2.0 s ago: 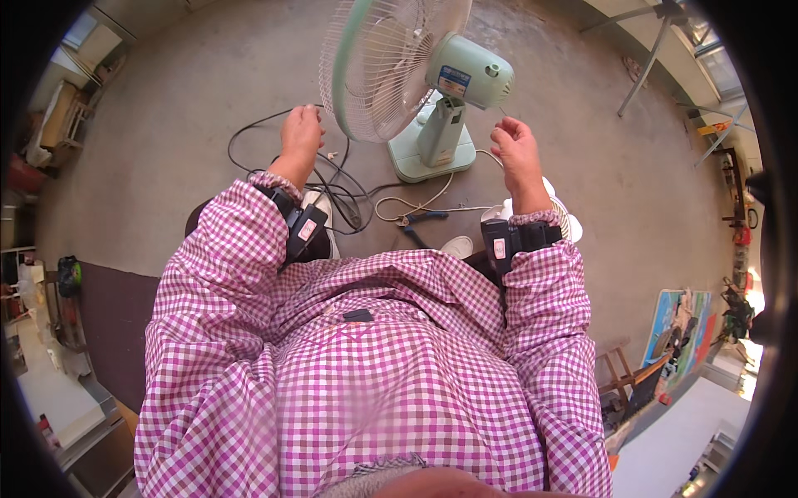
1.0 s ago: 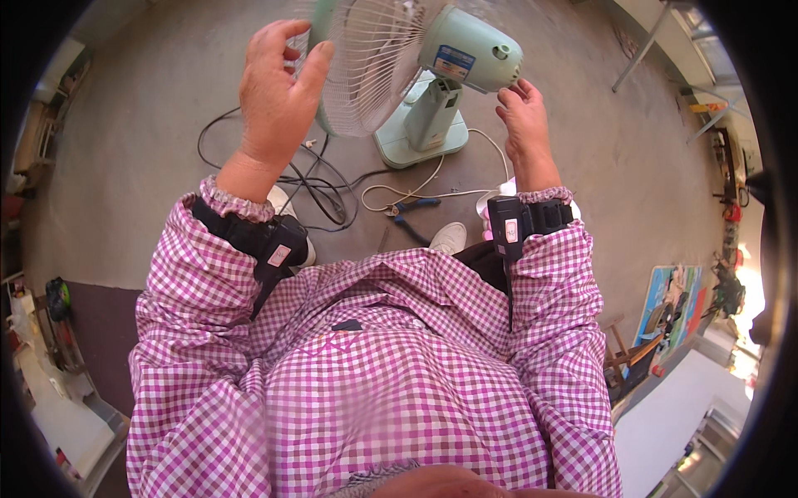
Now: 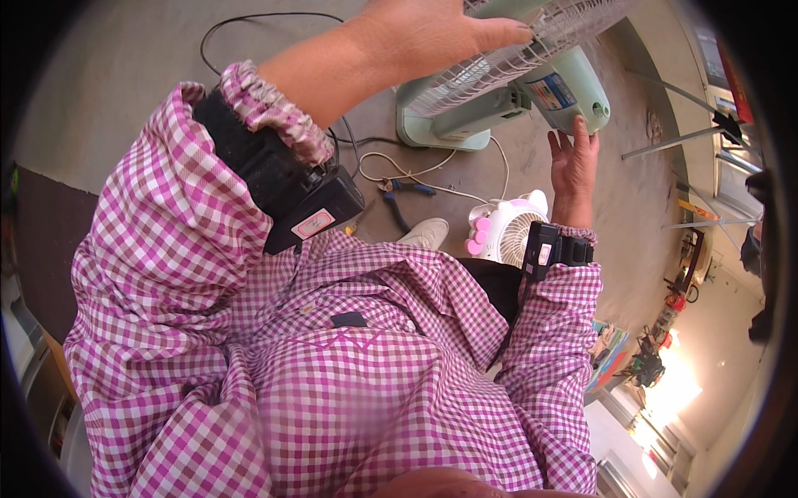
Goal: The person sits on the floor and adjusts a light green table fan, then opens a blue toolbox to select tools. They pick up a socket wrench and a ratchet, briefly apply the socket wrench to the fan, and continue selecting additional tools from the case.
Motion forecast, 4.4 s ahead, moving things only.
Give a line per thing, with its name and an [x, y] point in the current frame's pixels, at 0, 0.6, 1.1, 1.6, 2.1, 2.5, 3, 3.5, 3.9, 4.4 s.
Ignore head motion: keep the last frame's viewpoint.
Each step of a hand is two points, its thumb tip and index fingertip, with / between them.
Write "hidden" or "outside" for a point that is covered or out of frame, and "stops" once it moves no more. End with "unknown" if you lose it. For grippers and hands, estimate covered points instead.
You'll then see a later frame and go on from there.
light green table fan: [505, 68] [476, 95] [465, 97] [468, 98] [481, 93] [549, 100] [532, 87] [509, 84] [483, 57] [440, 44]
left hand: [526, 25]/outside [479, 65]/[453, 30] [423, 71]/[417, 24] [416, 62]/[414, 25] [459, 48]/[459, 19] [590, 57]/[565, 16] outside outside outside outside
right hand: [578, 117]/[583, 114] [554, 133]/[566, 123] [547, 134]/[560, 126] [542, 135]/[550, 121] [564, 142]/[564, 125] [558, 140]/[560, 129] [528, 149]/[546, 131] [530, 162]/[548, 144] [518, 139]/[530, 120] [493, 128]/[512, 107]

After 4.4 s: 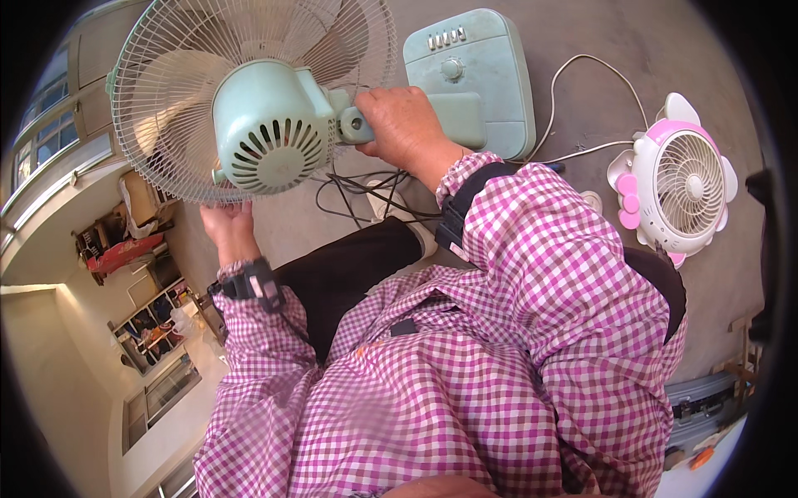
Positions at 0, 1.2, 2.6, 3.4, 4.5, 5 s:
light green table fan: [305, 106] [257, 151] [290, 152] [273, 160] [261, 176] [271, 183]
left hand: [194, 195]/[215, 180] [173, 226]/[189, 188] [211, 217]/[207, 185] [199, 229]/[203, 199] [180, 237]/[185, 213] [207, 208]/[199, 186]
right hand: [365, 147]/[365, 112] [325, 177]/[318, 146] [349, 190]/[337, 149] [342, 178]/[324, 155] [318, 178]/[309, 152] [312, 169]/[307, 145]

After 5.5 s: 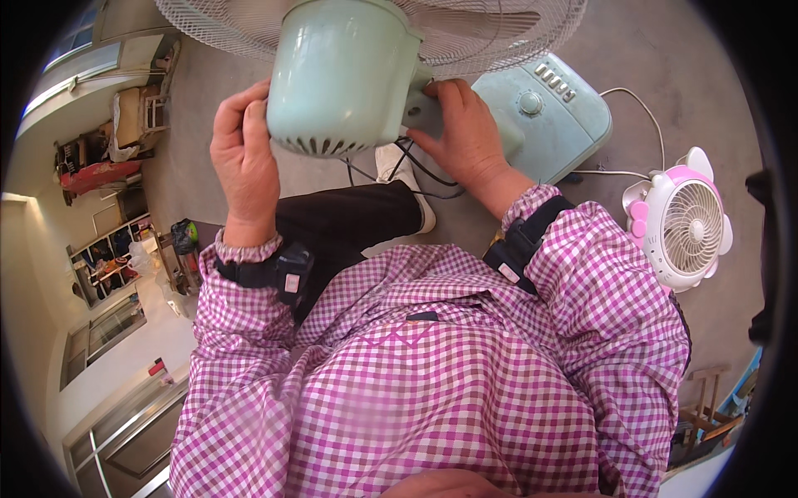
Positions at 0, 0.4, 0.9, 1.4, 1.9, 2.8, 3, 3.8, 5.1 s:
light green table fan: [387, 75] [360, 99] [351, 111] [351, 107] [362, 105] [382, 75] [381, 40] [366, 9] [368, 75]
left hand: [252, 105]/[268, 87] [235, 154]/[245, 144] [237, 177]/[244, 167] [239, 177]/[247, 170] [247, 175]/[254, 169] [261, 141]/[270, 132] [263, 98]/[270, 93] [409, 135]/[387, 129] [383, 180]/[390, 151]
right hand: [418, 131]/[431, 90] [410, 147]/[412, 116] [409, 153]/[406, 128] [408, 146]/[411, 113] [415, 149]/[415, 111] [426, 140]/[433, 89] [438, 111]/[442, 69] [487, 72]/[473, 28] [435, 88]/[473, 46]

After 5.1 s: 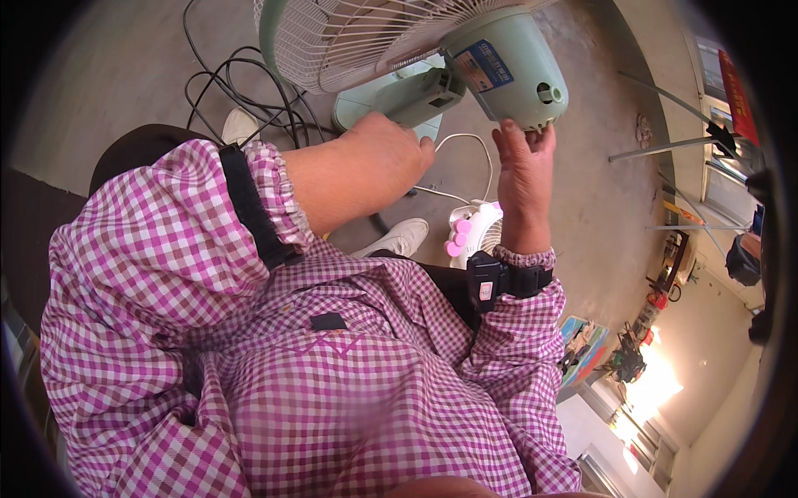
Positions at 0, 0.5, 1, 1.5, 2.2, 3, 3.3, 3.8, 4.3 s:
light green table fan: [430, 60] [434, 87] [443, 89] [488, 106] [534, 122] [533, 139] [557, 127] [565, 136] [560, 146]
left hand: [394, 170]/[417, 145] [366, 213]/[382, 195] [369, 225]/[376, 212] [385, 214]/[402, 197] [446, 158]/[435, 140] [482, 170]/[498, 68] [616, 129]/[617, 12] [644, 139]/[639, 42] [577, 140]/[596, 52]
right hand: [506, 122]/[533, 105] [440, 123]/[454, 102] [427, 120]/[448, 103] [468, 133]/[489, 115] [524, 137]/[539, 123] [519, 146]/[534, 129] [548, 143]/[560, 117] [539, 150]/[551, 125] [531, 158]/[544, 135]

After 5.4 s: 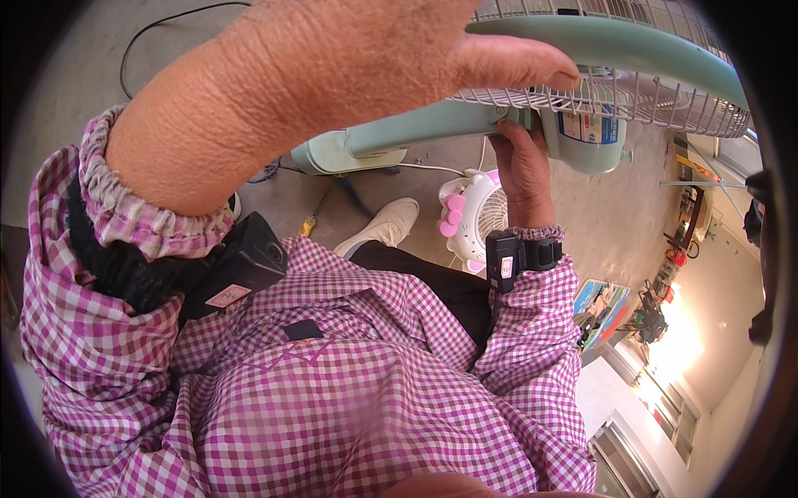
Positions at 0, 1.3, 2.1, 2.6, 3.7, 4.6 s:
light green table fan: [530, 102] [532, 68] [578, 77] [590, 91] [482, 67] outside
right hand: [503, 122]/[516, 93] [499, 100]/[503, 76] [558, 90]/[564, 69] [570, 96]/[574, 79] [493, 92]/[502, 78] [560, 152]/[546, 154]

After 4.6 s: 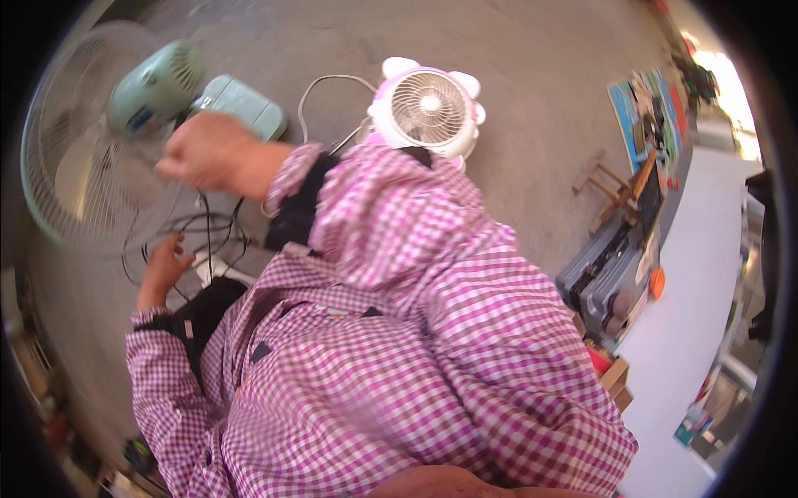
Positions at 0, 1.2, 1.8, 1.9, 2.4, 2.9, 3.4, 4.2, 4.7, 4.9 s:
blue plastic toolbox: hidden [584, 424] [584, 424] [584, 424] [584, 424] [584, 424] [584, 424] [565, 412] [575, 419] [577, 418]
crumpled cream rag: hidden hidden [537, 407] [537, 407] [537, 407] [537, 407] [554, 389] [566, 421] stops
left hand: [187, 260]/[178, 240] [257, 331]/[247, 307] [302, 376]/[290, 364] [293, 366]/[280, 357] [317, 407]/[300, 389] [331, 403]/[316, 384] [292, 340]/[285, 330] [287, 315]/[282, 307] [277, 319]/[272, 310] [272, 313]/[268, 305]
right hand: [165, 169]/[184, 162] [626, 210]/[634, 201] [526, 368]/[533, 362] [527, 370]/[535, 364] [501, 371]/[502, 365] [494, 374]/[489, 369] [534, 374]/[537, 370] [546, 361]/[549, 359] [549, 375]/[552, 373] [552, 392]/[555, 389]

